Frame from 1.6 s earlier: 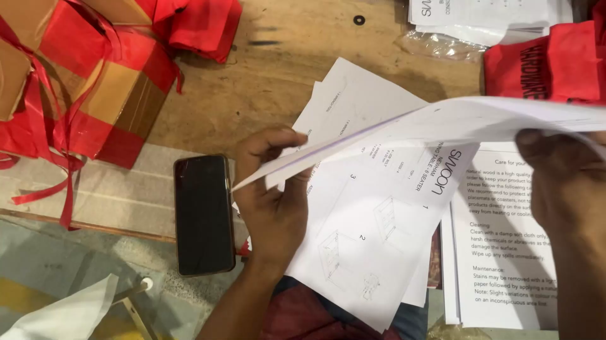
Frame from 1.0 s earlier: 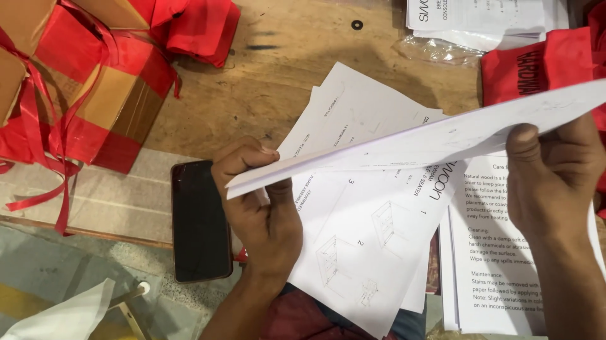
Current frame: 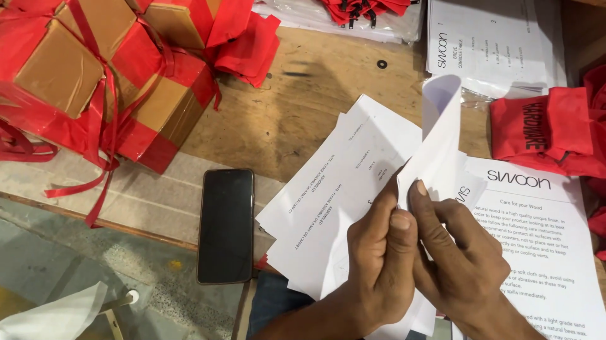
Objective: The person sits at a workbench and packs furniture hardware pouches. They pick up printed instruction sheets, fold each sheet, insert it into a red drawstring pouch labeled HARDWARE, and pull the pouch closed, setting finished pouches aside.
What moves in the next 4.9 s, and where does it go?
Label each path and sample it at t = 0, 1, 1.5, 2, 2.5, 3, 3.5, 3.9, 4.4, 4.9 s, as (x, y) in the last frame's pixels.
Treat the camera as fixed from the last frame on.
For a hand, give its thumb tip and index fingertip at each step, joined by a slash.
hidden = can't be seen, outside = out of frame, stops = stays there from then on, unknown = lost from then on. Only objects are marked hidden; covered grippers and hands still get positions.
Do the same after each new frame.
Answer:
white printed instruction sheets: (434, 151) (434, 202) (452, 198) (455, 221) (433, 213) (419, 208) (484, 193) (454, 269) (470, 254) (452, 248)
left hand: (401, 219)/(407, 172) (388, 194)/(383, 168) (408, 194)/(398, 181) (386, 180)/(390, 173) (549, 269)/(531, 254) (419, 174)/(400, 161) (394, 184)/(395, 177) (379, 226)/(399, 227) (410, 239)/(419, 220) (402, 221)/(415, 202)
right hand: (401, 220)/(417, 187) (431, 213)/(443, 161) (445, 193)/(472, 171) (474, 227)/(474, 192) (502, 269)/(489, 242) (511, 269)/(512, 257) (512, 248)/(504, 236) (535, 256)/(507, 249) (535, 230)/(509, 234) (541, 262)/(514, 249)

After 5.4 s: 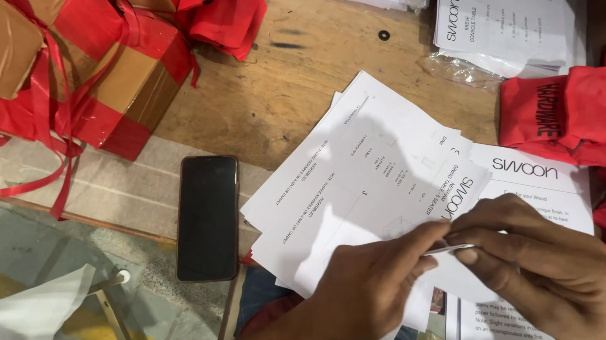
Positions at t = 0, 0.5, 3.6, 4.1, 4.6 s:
white printed instruction sheets: (453, 260) (437, 254) hidden hidden (466, 289)
red HARDWARE zipper pouch: hidden hidden (457, 142) (397, 202) (387, 189)
left hand: (431, 267)/(439, 222) (381, 253)/(393, 238) (429, 153)/(407, 144) (401, 196)/(401, 146) (411, 239)/(409, 202)

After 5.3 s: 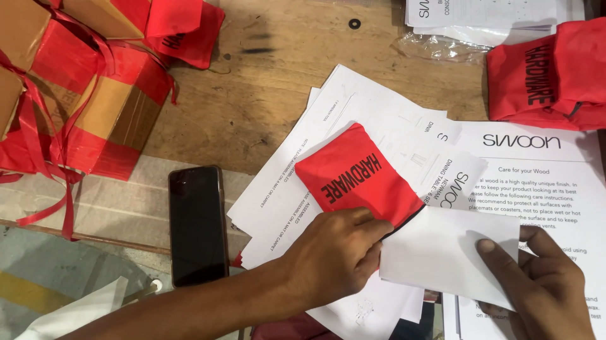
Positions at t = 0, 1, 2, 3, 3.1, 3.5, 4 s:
white printed instruction sheets: (450, 253) (460, 237) (397, 198) (497, 285) (486, 305) (469, 273) (467, 261)
red HARDWARE zipper pouch: (360, 189) (361, 179) (317, 186) (376, 201) (380, 198) (375, 196) (380, 195)
left hand: (374, 247)/(384, 233) (374, 250)/(377, 246) (362, 281)/(374, 275) (391, 255)/(381, 249) (391, 252)/(379, 251) (397, 264)/(398, 252) (397, 257)/(396, 247)
right hand: (483, 250)/(492, 243) (497, 235)/(503, 223) (441, 195)/(441, 179) (535, 278)/(533, 267) (528, 299)/(528, 285) (514, 277)/(513, 265) (505, 268)/(503, 262)

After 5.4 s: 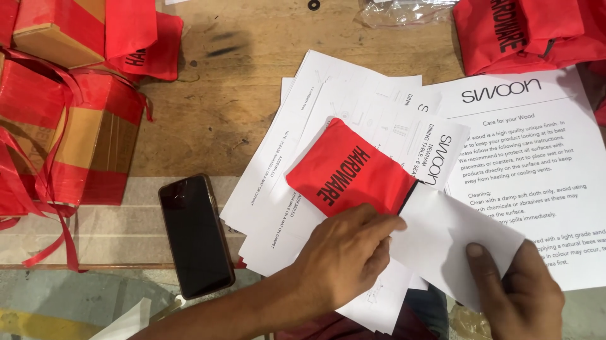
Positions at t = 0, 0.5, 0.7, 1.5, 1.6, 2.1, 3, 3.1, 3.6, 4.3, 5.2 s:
white printed instruction sheets: (450, 241) (450, 252) (447, 244) (442, 247) (450, 251) (479, 260) hidden hidden hidden hidden hidden
red HARDWARE zipper pouch: (352, 178) (355, 179) (360, 183) (357, 205) (356, 207) (370, 209) (384, 209) (383, 208) (373, 207) (371, 213) (365, 211)
left hand: (386, 247)/(398, 224) (412, 211)/(414, 198) (408, 222)/(416, 202) (400, 290)/(372, 230) (407, 290)/(377, 235) (433, 256)/(432, 232) (424, 296)/(424, 284) (424, 295)/(423, 283) (388, 278)/(386, 254) (372, 257)/(384, 235) (361, 254)/(357, 254)
right hand: (477, 249)/(485, 231) (468, 264)/(466, 245) (458, 256)/(460, 236) (458, 259)/(461, 237) (461, 262)/(464, 240) (465, 277)/(459, 256) (462, 251)/(462, 231) (461, 251)/(456, 228) (458, 274)/(450, 261) (446, 272)/(438, 248) (389, 302)/(384, 282)

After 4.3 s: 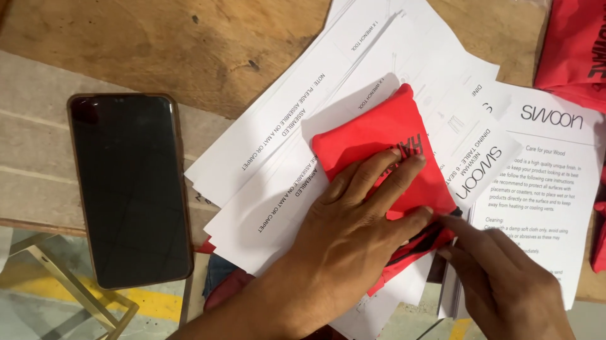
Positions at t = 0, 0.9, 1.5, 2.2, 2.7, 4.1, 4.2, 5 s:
red HARDWARE zipper pouch: (393, 175) (395, 174) (390, 173) (394, 186) (390, 188) (383, 190) (383, 189) (379, 185)
left hand: (397, 236)/(419, 214) (385, 229)/(382, 229) (388, 277)/(385, 230) (380, 281)/(374, 236) (378, 280)/(376, 245) (380, 282)/(382, 263) (380, 283)/(382, 264) (379, 278)/(381, 259)
right hand: (448, 258)/(449, 232) (382, 276)/(384, 256) (414, 284)/(411, 269) (485, 241)/(492, 245) (480, 239)/(485, 241) (488, 219)/(482, 219) (488, 217)/(481, 217) (487, 215)/(480, 213)

